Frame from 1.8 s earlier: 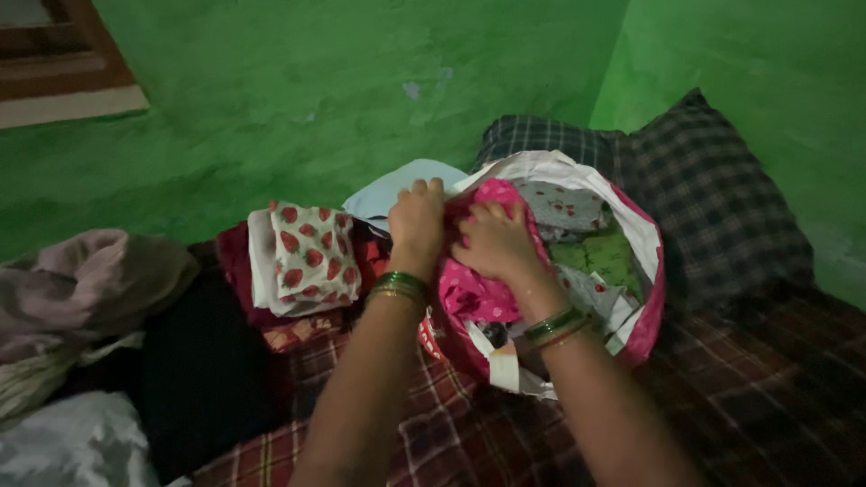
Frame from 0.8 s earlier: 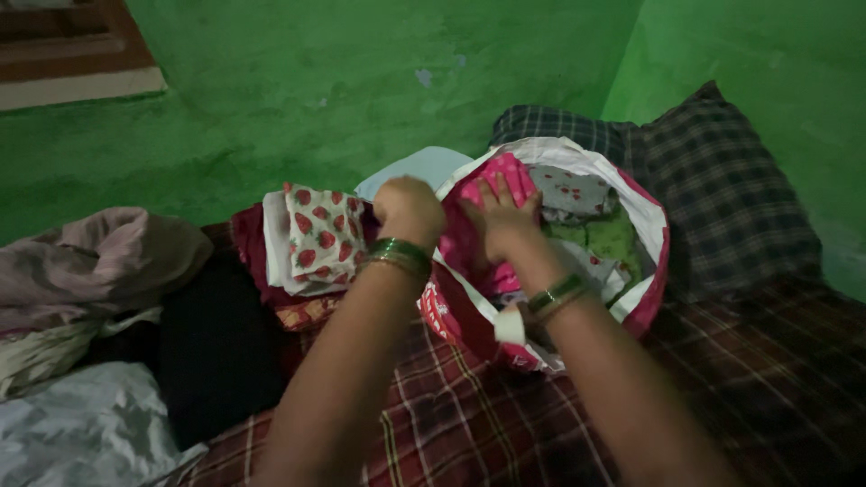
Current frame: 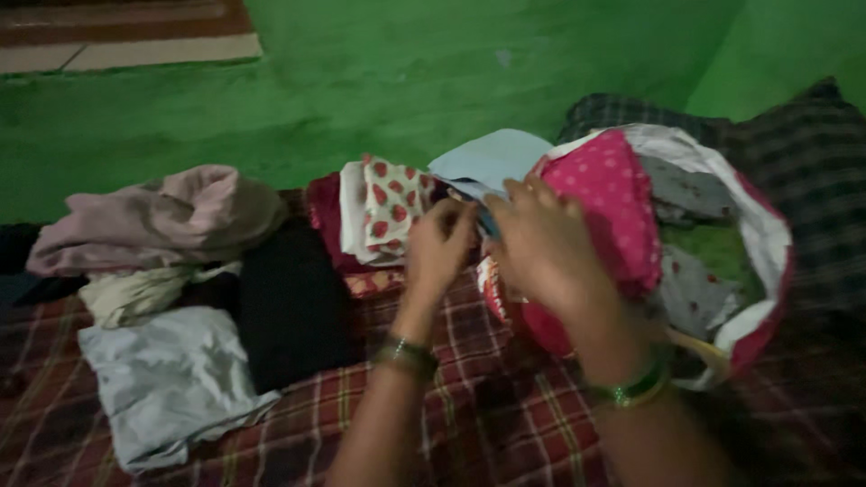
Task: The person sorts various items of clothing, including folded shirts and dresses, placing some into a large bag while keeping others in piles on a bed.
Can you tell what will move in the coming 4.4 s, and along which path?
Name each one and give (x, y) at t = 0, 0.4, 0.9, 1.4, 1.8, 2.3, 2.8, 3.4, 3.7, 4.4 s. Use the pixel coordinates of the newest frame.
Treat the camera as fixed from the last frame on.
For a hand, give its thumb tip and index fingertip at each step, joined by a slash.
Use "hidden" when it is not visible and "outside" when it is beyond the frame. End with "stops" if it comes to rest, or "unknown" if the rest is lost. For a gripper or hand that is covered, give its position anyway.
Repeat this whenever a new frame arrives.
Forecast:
folded black garment: (295, 304) (293, 292) (292, 307) (433, 338) (417, 315) (445, 304) (474, 272) (701, 252) (696, 252) (715, 270)
folded red garment: hidden hidden hidden (425, 402) (414, 350) stops
left hand: (467, 211)/(460, 215) (280, 306)/(237, 301) (264, 309)/(269, 310) (393, 330)/(368, 343) (394, 307)/(393, 313) (412, 292)/(389, 269) (458, 262)/(407, 215) (709, 236)/(666, 165) (709, 239)/(720, 165) (730, 280)/(711, 198)
right hand: (495, 243)/(487, 198) (327, 316)/(345, 292) (301, 306)/(335, 307) (451, 339)/(467, 304) (415, 339)/(426, 288) (469, 297)/(464, 289) (495, 291)/(536, 212) (728, 241)/(748, 208) (735, 238)/(731, 222) (708, 167)/(704, 176)

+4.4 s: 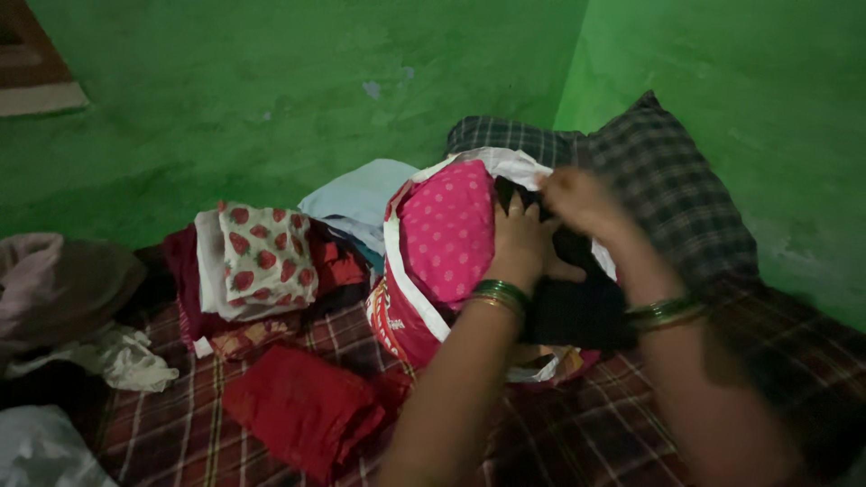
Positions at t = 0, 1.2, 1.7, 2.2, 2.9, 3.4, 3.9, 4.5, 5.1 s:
folded black garment: (566, 277) (545, 260) (543, 268) (538, 246) (556, 264) stops
folded red garment: (306, 409) (306, 409) (306, 409) (306, 409) (306, 409) (307, 409) (302, 362) (295, 351) (441, 252)
left hand: (578, 284)/(555, 210) (573, 267)/(553, 212) (559, 268)/(553, 212) (540, 236)/(532, 209) (364, 265)/(358, 228) (272, 390)/(248, 400) (255, 360)/(296, 341) (241, 367)/(267, 337) (376, 249)/(392, 215)
right hand: (548, 183)/(550, 190) (561, 361)/(576, 332) (572, 229)/(552, 219) (545, 222)/(549, 217) (396, 257)/(411, 223) (314, 370)/(339, 349) (324, 332)/(315, 342) (311, 330)/(312, 315) (479, 240)/(492, 210)

